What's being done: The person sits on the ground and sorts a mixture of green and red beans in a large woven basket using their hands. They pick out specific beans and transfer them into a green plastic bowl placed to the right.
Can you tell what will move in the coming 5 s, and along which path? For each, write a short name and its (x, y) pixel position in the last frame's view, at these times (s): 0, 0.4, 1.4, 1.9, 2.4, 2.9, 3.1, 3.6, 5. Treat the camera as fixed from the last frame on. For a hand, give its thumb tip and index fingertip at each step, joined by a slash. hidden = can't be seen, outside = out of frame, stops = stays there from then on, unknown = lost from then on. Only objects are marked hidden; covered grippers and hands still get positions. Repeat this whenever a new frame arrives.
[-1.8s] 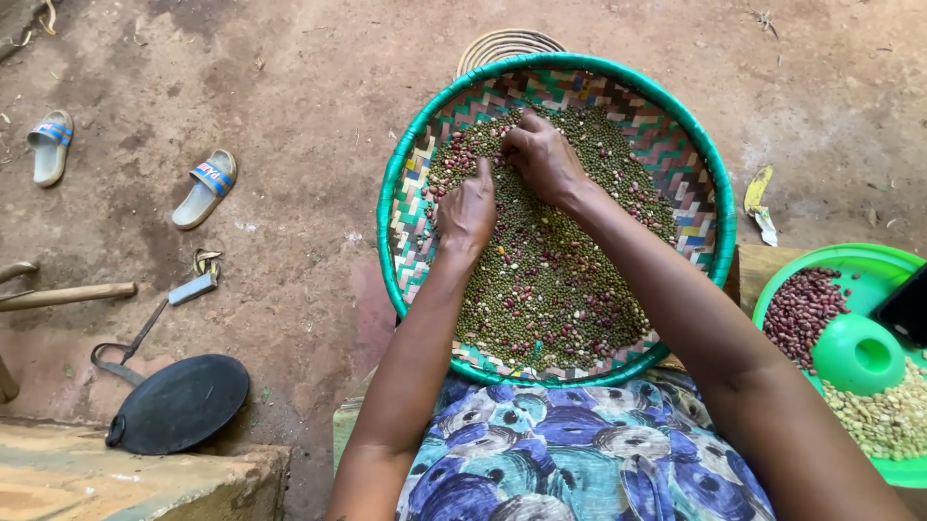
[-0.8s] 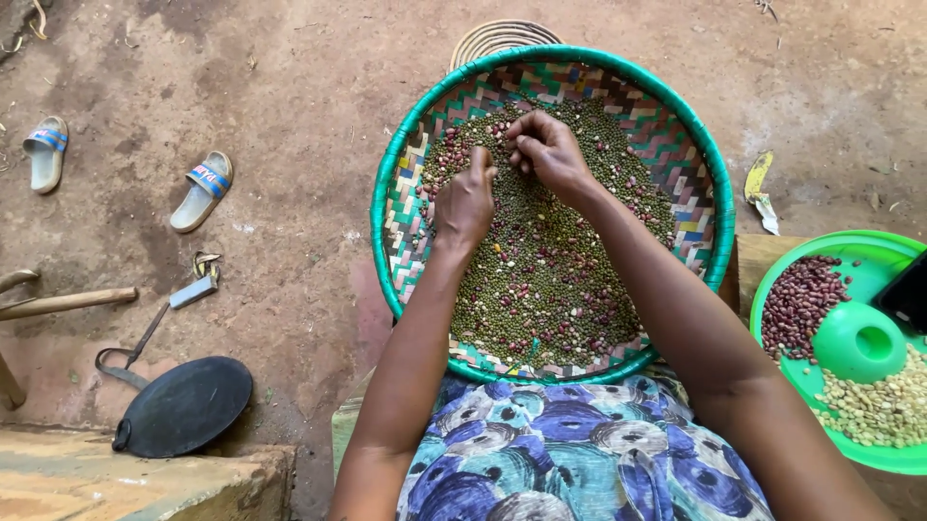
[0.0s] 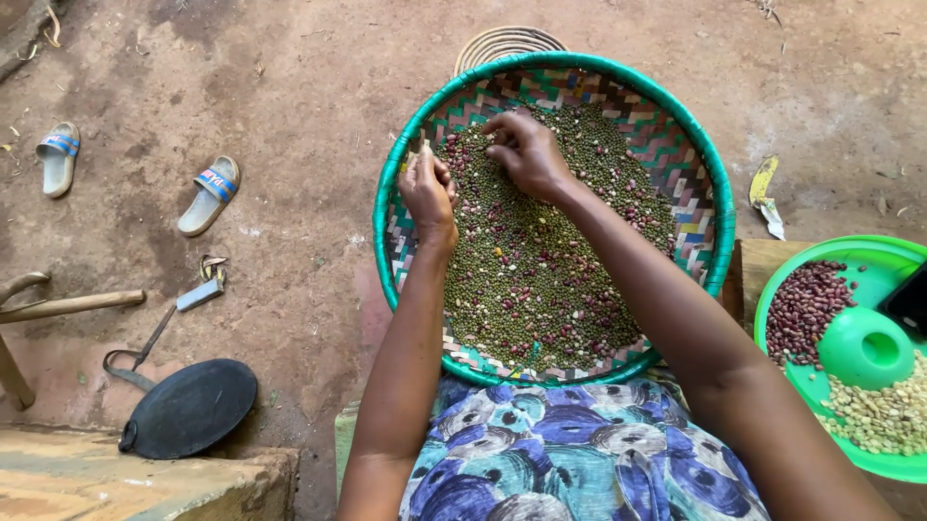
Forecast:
handful of red beans: hidden hidden hidden hidden hidden (475, 193) (466, 195) (456, 187) hidden
left hand: (423, 151)/(442, 168) (442, 160)/(435, 154) (461, 146)/(447, 179) (474, 174)/(466, 172) (457, 154)/(458, 158) (442, 147)/(489, 166) (447, 151)/(463, 167) (434, 152)/(450, 150) (528, 169)/(530, 159)
right hand: (489, 152)/(483, 133) (535, 194)/(534, 187) (496, 160)/(505, 157) (493, 189)/(494, 181) (492, 185)/(493, 178) (492, 149)/(470, 138) (516, 184)/(502, 166) (470, 270)/(455, 221) (540, 176)/(540, 168)

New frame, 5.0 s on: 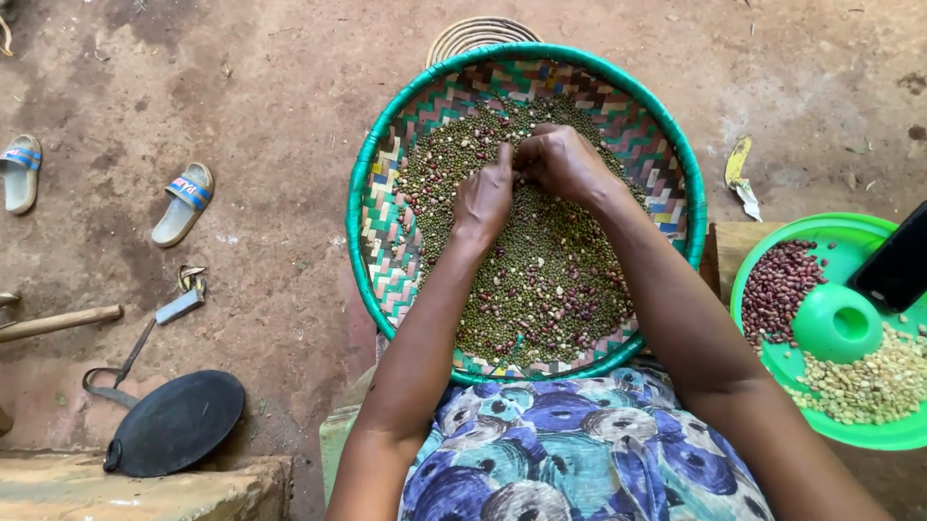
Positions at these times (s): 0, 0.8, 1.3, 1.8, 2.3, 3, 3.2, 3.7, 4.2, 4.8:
left hand: (508, 171)/(509, 160) (506, 188)/(507, 178) (512, 186)/(513, 178) (507, 162)/(499, 165) (508, 153)/(510, 174) (524, 187)/(511, 183) (515, 200)/(507, 185) (492, 159)/(497, 175) (501, 216)/(482, 195) (482, 171)/(477, 174)
right hand: (520, 177)/(519, 169) (519, 194)/(522, 188) (532, 168)/(526, 158) (527, 178)/(529, 173) (529, 194)/(529, 178) (524, 193)/(526, 182) (517, 192)/(518, 186) (511, 167)/(508, 168) (494, 191)/(492, 196) (497, 192)/(490, 186)

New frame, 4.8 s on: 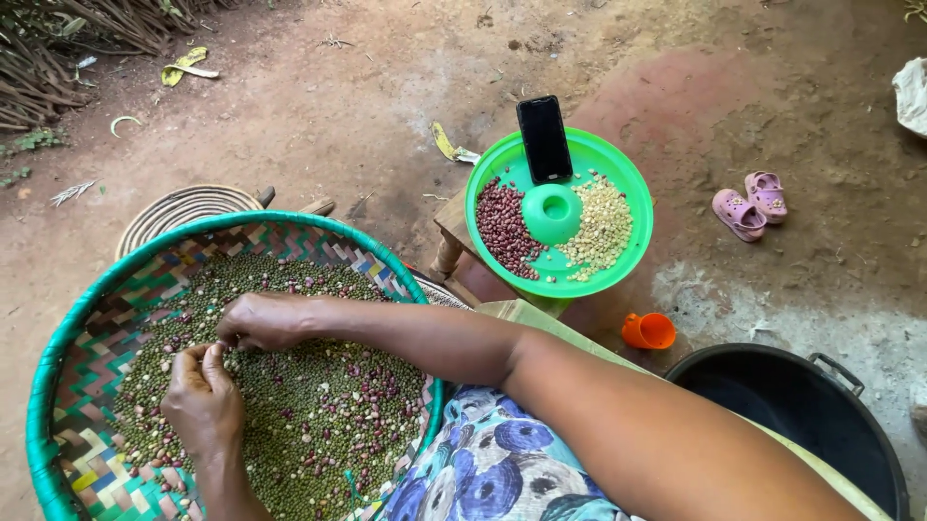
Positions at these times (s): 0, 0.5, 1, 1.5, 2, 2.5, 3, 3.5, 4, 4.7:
left hand: (208, 350)/(210, 354) (231, 360)/(235, 357) (171, 348)/(199, 336) (279, 360)/(266, 367) (346, 372)/(333, 373) (390, 430)/(347, 402) (376, 422)/(346, 404) (340, 387)/(344, 404) (321, 401)/(333, 379) (279, 404)/(318, 384)
right hand: (243, 351)/(231, 352) (267, 360)/(260, 356) (251, 350)/(236, 354) (322, 377)/(309, 365) (334, 374)/(330, 366) (389, 367)/(366, 351) (372, 361)/(360, 342) (339, 370)/(354, 357) (363, 363)/(354, 364) (293, 410)/(267, 423)

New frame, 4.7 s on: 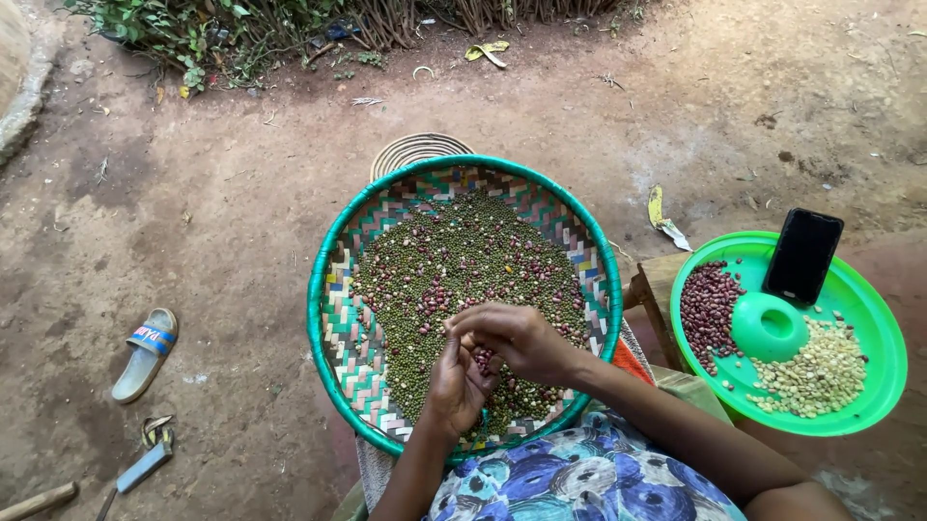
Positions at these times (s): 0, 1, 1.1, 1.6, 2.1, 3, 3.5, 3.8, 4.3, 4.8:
handful of red beans: (482, 359) (454, 356) (453, 354) hidden hidden hidden hidden hidden hidden hidden
left hand: (449, 327)/(482, 332) (431, 322)/(453, 332) (424, 322)/(450, 330) (483, 352)/(488, 347) (500, 370)/(492, 367) (492, 385)/(499, 373) unknown
right hand: (475, 338)/(456, 335) (495, 345)/(492, 342) (516, 338)/(511, 330) (514, 346)/(499, 343) (514, 361)/(512, 355) (547, 379)/(524, 362) (519, 369)/(520, 369) (517, 372)/(509, 364) (516, 370)/(507, 364) (531, 369)/(520, 360)

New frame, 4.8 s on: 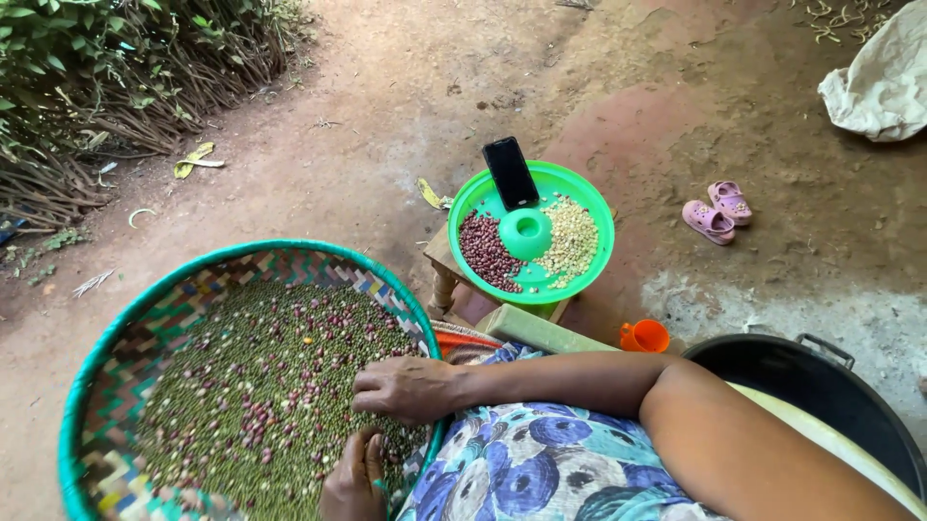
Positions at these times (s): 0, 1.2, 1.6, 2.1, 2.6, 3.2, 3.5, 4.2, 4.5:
handful of red beans: hidden hidden hidden hidden hidden hidden (289, 497) (202, 465) hidden
left hand: (373, 444)/(371, 432) (380, 470)/(383, 473) (382, 464)/(385, 464) (382, 460)/(380, 467) (308, 446)/(323, 443) (267, 479)/(283, 467) (264, 477)/(263, 461) (161, 453)/(190, 428) (214, 413)/(232, 415)
right hand: (378, 405)/(362, 406) (352, 433)/(356, 430) (360, 438)/(365, 430) (360, 431)/(377, 417) (367, 413)/(381, 405) (329, 417)/(315, 404) (340, 370)/(323, 344) (320, 345)/(311, 341) (284, 359)/(278, 366)

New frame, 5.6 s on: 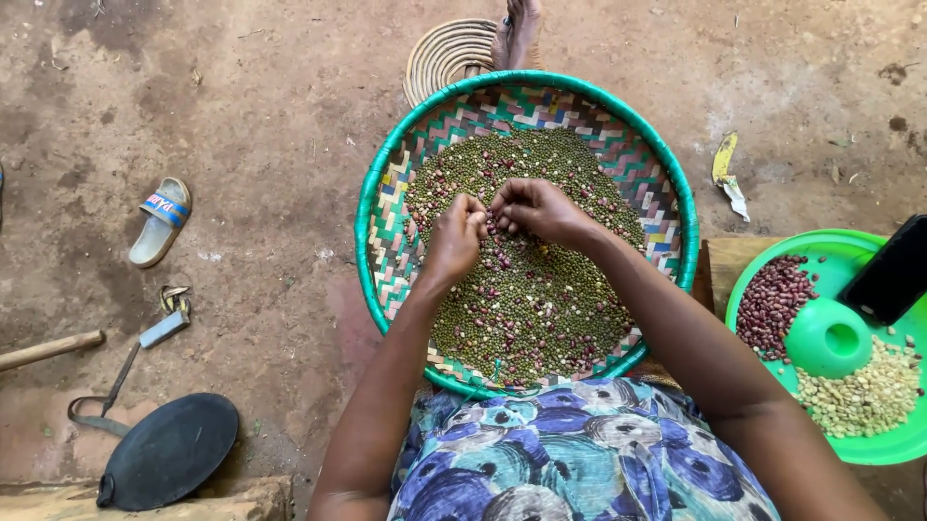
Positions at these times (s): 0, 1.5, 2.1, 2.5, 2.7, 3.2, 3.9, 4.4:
left hand: (478, 215)/(482, 218) (463, 187)/(470, 213) (477, 218)/(476, 218) (485, 220)/(477, 232) (483, 254)/(472, 244) (476, 220)/(472, 214) (470, 226)/(473, 226) (480, 248)/(476, 243)
right hand: (508, 212)/(496, 207) (521, 197)/(513, 190) (506, 224)/(499, 217) (513, 253)/(511, 233) (513, 247)/(514, 238) (499, 233)/(498, 220) (512, 244)/(509, 233) (505, 252)/(508, 243)

